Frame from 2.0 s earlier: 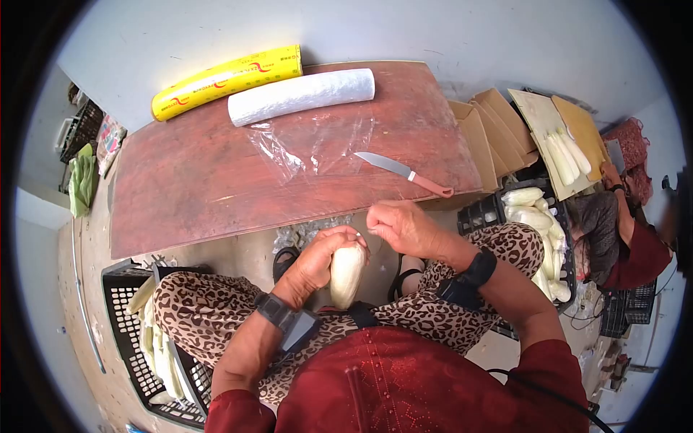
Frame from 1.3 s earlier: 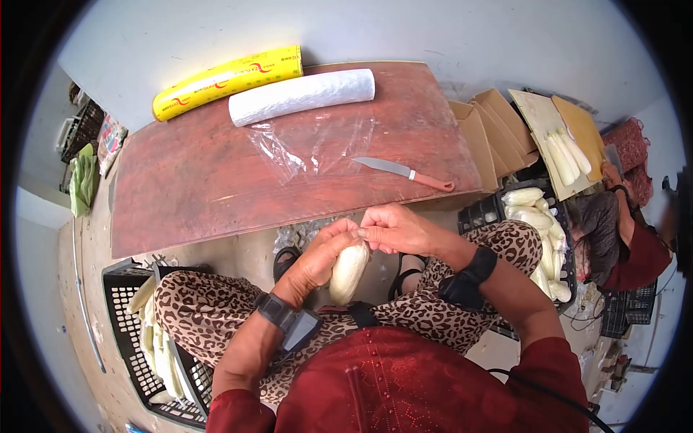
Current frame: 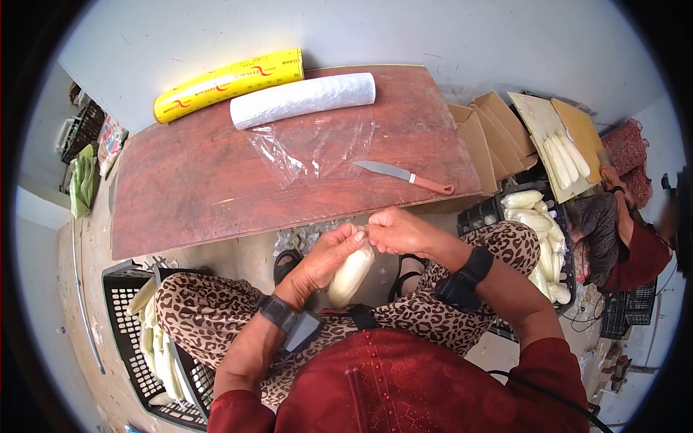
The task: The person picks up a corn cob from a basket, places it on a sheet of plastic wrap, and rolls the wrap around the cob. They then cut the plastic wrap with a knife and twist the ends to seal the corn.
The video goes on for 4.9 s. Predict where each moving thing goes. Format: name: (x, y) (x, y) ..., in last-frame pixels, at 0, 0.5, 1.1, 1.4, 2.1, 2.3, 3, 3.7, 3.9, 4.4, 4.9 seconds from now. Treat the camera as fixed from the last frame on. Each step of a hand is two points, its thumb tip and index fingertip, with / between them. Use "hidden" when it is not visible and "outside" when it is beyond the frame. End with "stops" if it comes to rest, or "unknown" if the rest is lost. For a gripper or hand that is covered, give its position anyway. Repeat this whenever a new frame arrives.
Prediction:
plastic-wrapped corn cob: (350, 275) (350, 273) (353, 279) (346, 278) (349, 262) (302, 236) (116, 335) (151, 352) (154, 352) hidden hidden
left hand: (359, 232)/(368, 238) (354, 225)/(365, 233) (341, 218)/(363, 227) (330, 220)/(355, 229) (335, 215)/(341, 208) (264, 183)/(275, 178) (115, 348)/(117, 345) (133, 361)/(144, 370) (137, 362)/(146, 366) (99, 313)/(105, 312) (238, 153)/(242, 158)
right hand: (365, 232)/(372, 245) (368, 231)/(373, 236) (368, 241)/(348, 233) (361, 259)/(350, 239) (345, 225)/(339, 216) (339, 201)/(334, 195) (339, 199)/(337, 196) (346, 199)/(345, 199) (343, 202)/(345, 202) (386, 184)/(387, 182) (430, 192)/(432, 177)

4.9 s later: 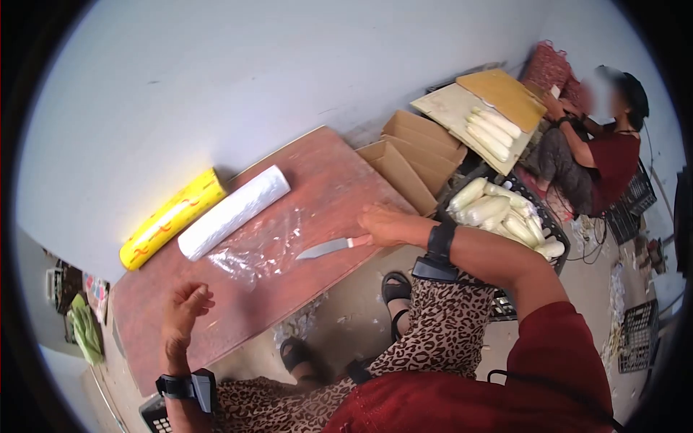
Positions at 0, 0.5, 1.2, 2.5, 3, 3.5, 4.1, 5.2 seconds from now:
peeled white corn cob: (486, 143) (486, 143) (485, 135) (320, 125) (245, 237) (247, 245) (249, 250) (248, 263)
knife with orange handle: (344, 244) (359, 211) stops
clear plastic wrap sheet: (258, 249) (258, 249) (258, 249) (264, 251) (257, 253) (255, 256) (253, 261) (251, 273)
left hand: (201, 286)/(207, 287) (229, 284)/(232, 293) (234, 284)/(232, 292) (241, 286)/(242, 295) (239, 287)/(242, 293) (242, 282)/(242, 286) (226, 307)/(227, 311) (220, 312)/(223, 310)
right hand: (371, 241)/(367, 227) (385, 225)/(388, 216) (491, 153)/(499, 138) (359, 142)/(344, 133) (266, 244)/(265, 237) (270, 256)/(274, 246) (273, 261)/(275, 249) (278, 275)/(277, 252)

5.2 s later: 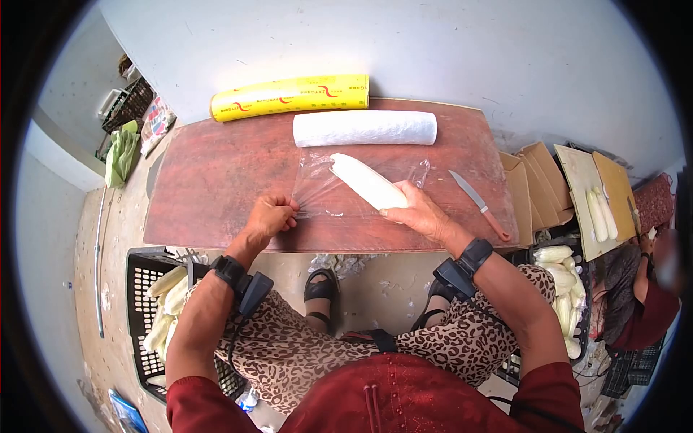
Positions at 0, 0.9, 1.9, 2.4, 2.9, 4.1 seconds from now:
peeled white corn cob: (370, 184) (373, 241) (354, 198) (356, 198) (360, 197) (367, 203)
clear plastic wrap sheet: (346, 193) (359, 185) (361, 173) stops
left hand: (291, 209)/(297, 209) (294, 217)/(295, 214) (297, 217)/(296, 212) (295, 220)/(294, 214) (319, 196)/(313, 173) (355, 218)/(362, 191)
right hand: (383, 212)/(389, 191) (406, 254)/(396, 227) (383, 211)/(377, 185) (386, 217)/(378, 185) (398, 195)/(396, 167) (416, 190)/(415, 186)

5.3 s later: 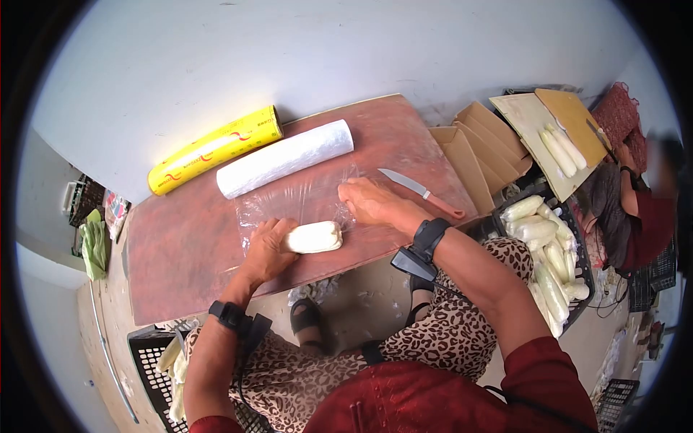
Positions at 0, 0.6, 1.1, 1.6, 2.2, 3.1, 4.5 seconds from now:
left hand: (294, 255)/(296, 230) (292, 256)/(299, 232) (293, 258)/(299, 235) (284, 259)/(297, 238) stops
right hand: (351, 203)/(348, 200) (341, 219)/(336, 216) (350, 217)/(344, 214) (353, 210)/(353, 210) (343, 222)/(343, 217) (355, 198)/(353, 194) (357, 190)/(359, 189)

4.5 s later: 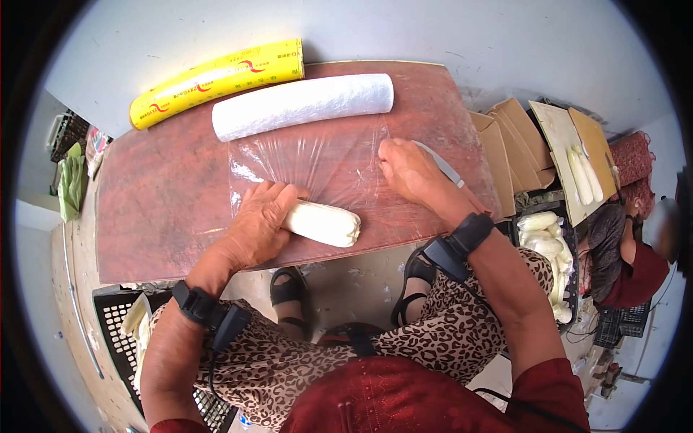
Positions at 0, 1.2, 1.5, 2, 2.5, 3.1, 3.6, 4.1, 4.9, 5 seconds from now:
right hand: (387, 160)/(389, 159) (373, 203)/(365, 195) (364, 209)/(360, 200) (365, 206)/(365, 201) (380, 191)/(377, 186) (385, 195)/(382, 195) (389, 203)/(386, 200) (367, 177)/(371, 174) (369, 181)/(370, 177) (372, 183)/(373, 177)

